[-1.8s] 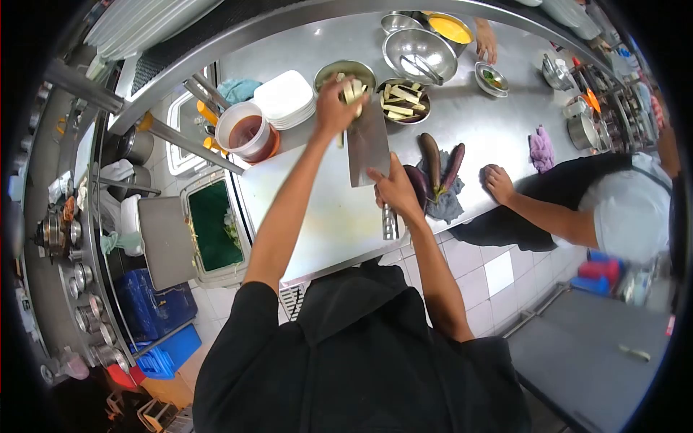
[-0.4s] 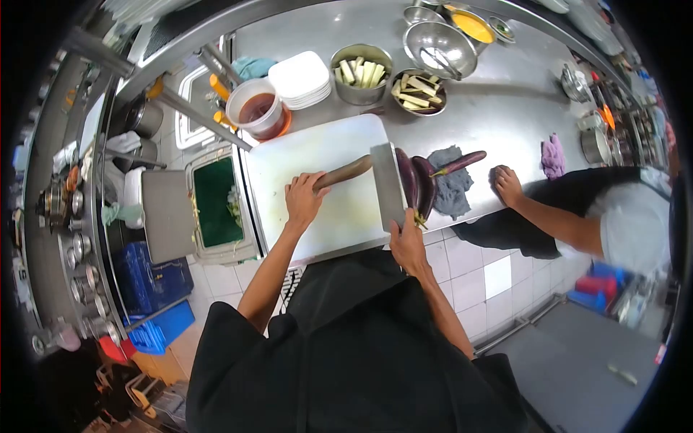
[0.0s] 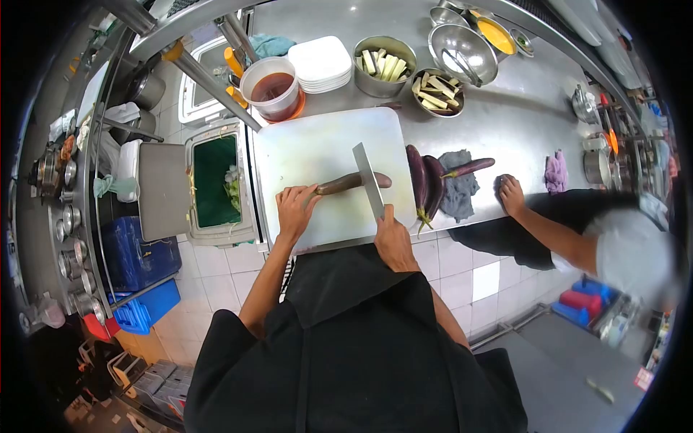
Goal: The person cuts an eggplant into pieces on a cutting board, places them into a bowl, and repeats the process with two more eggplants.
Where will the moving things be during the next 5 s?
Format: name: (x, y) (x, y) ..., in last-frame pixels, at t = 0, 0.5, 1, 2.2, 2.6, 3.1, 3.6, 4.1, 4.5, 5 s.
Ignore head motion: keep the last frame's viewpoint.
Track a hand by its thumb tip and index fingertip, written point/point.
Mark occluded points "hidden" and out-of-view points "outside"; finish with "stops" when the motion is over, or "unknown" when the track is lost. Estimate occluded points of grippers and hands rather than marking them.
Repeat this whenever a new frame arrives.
steel cleaver: (370, 186) (362, 178) (353, 166) (394, 187) (429, 206) (424, 195) (411, 187) (377, 181) (373, 188) (372, 179)
brownish eggplant: (351, 181) (349, 180) (338, 174) (354, 176) (354, 176) (354, 176) (361, 181) stops
single eggplant stick: (391, 105) (391, 105) (391, 105) (391, 105) (393, 107) (404, 60) hidden hidden hidden hidden
left hand: (319, 195)/(315, 182) (318, 199)/(316, 186) (304, 196)/(301, 187) (327, 136)/(325, 127) (392, 102)/(380, 99) (402, 70)/(398, 53) (364, 175)/(366, 170) (358, 179)/(361, 173) stops
right hand: (378, 218)/(385, 210) (375, 210)/(377, 198) (363, 198)/(368, 187) (394, 214)/(402, 206) (423, 231)/(430, 229) (423, 222)/(430, 218) (414, 213)/(422, 206) (383, 222)/(389, 212) (382, 232)/(385, 220) (381, 220)/(383, 210)

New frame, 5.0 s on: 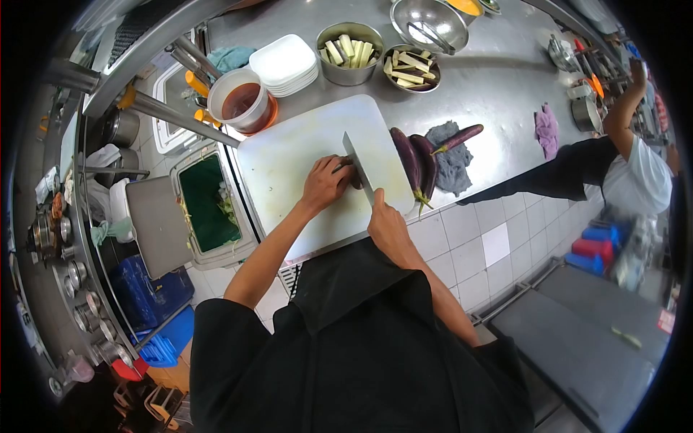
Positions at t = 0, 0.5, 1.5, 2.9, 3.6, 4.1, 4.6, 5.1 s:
steel cleaver: (361, 172) (362, 182) (372, 176) (371, 203) (378, 185) (386, 198) (391, 181) (352, 191)
brownish eggplant: (353, 174) (361, 195) (351, 180) (352, 177) (342, 178) (341, 176) (340, 178) (343, 185)
left hand: (347, 173)/(351, 165) (353, 182)/(355, 177) (344, 183)/(344, 179) (337, 180)/(336, 177) (362, 175)/(364, 169) (361, 176)/(361, 173) (323, 173)/(314, 162) (324, 185)/(320, 180)
right hand: (378, 212)/(379, 201) (379, 215)/(383, 194) (382, 209)/(389, 200) (388, 235)/(394, 223) (392, 224)/(394, 214) (395, 227)/(401, 215) (399, 209)/(408, 200) (370, 224)/(376, 214)

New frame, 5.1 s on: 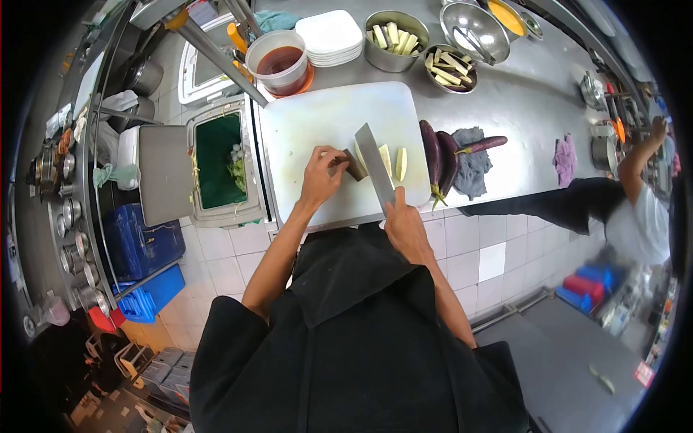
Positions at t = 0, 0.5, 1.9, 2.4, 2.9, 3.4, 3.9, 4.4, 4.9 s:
steel cleaver: (376, 169) (367, 169) (366, 169) (357, 161) (356, 173) (353, 172) (347, 159) (384, 179) (401, 175)
left hand: (347, 159)/(344, 152) (347, 160)/(349, 153) (343, 165)/(339, 155) (342, 167)/(339, 157) (342, 169)/(339, 156) (342, 167)/(340, 154) (342, 163)/(338, 151) (347, 169)/(346, 156) (358, 168)/(353, 149)
right hand: (387, 205)/(395, 197) (386, 206)/(389, 195) (381, 201)/(387, 194) (376, 197)/(377, 184) (369, 207)/(375, 201) (371, 215)/(372, 201) (364, 196)/(364, 184) (393, 207)/(404, 199) (405, 202)/(415, 194)

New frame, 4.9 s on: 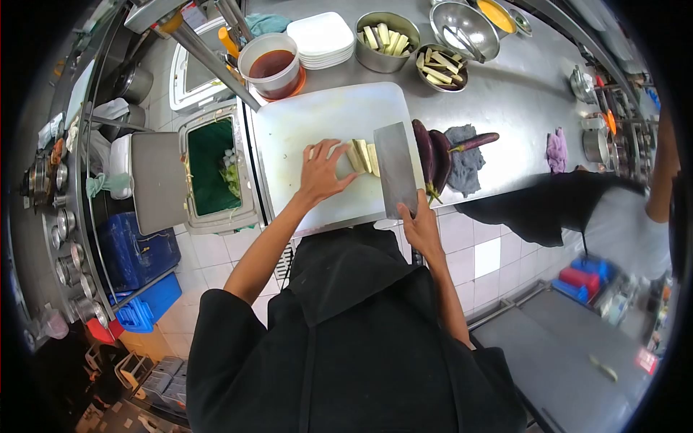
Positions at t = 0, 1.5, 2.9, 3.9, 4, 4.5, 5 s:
steel cleaver: (396, 174) (351, 167) (397, 180) (413, 177) (412, 178) (410, 176) (404, 161)
brownish eggplant: (362, 158) (366, 161) (386, 156) (386, 34) stops
slender purple eggplant: (476, 141) (476, 141) (476, 141) (476, 141) (476, 141) (473, 126) (353, 142)
left hand: (353, 169)/(348, 151) (339, 163)/(340, 158) (401, 162)/(379, 131) (409, 47)/(395, 49) (448, 69)/(434, 63) (460, 121)/(452, 111) (325, 157)/(318, 142)
right hand: (401, 202)/(411, 193) (368, 208)/(370, 195) (395, 199)/(405, 187) (416, 204)/(422, 194) (415, 203)/(421, 195) (409, 196)/(420, 187) (404, 190)/(413, 183)

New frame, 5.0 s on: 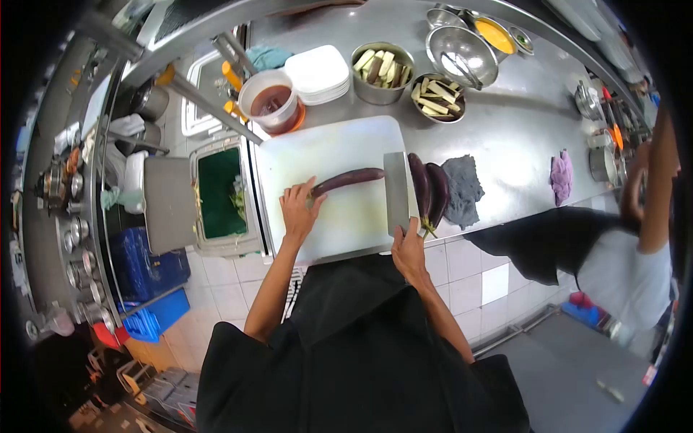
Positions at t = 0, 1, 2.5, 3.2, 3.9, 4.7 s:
steel cleaver: (396, 197) (348, 187) (371, 195) (345, 198) (341, 195) (347, 207)
left hand: (321, 193)/(314, 178) (303, 208)/(302, 202) (322, 191)/(323, 179) (322, 194)/(322, 188) (327, 193)/(331, 185) (328, 193)/(329, 191)
right hand: (396, 226)/(406, 219) (358, 221)/(365, 218) (379, 225)/(390, 215) (360, 228)/(366, 219) (356, 225)/(361, 217) (362, 234)/(368, 224)

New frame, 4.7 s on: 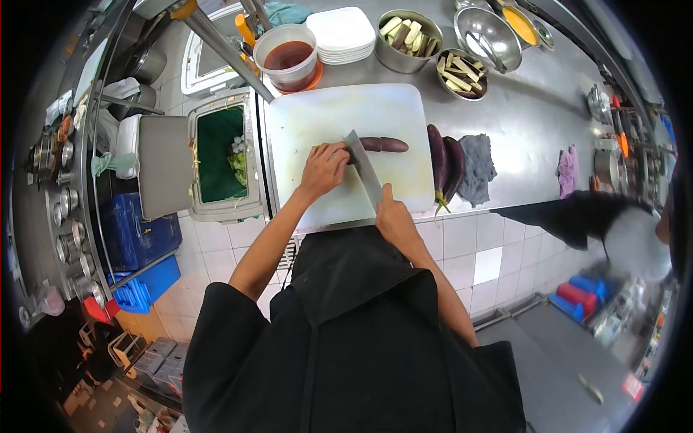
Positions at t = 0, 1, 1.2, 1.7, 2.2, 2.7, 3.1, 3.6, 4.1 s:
steel cleaver: (365, 172) (347, 158) (363, 184) (383, 163) (367, 167) (363, 166) stops
right hand: (378, 202)/(386, 192) (362, 189)/(367, 177) (382, 218)/(387, 207) (396, 190)/(403, 183) (383, 198)/(389, 190) (382, 201)/(384, 193) (382, 198)/(383, 191) (383, 200)/(382, 190) (387, 196)/(386, 187)

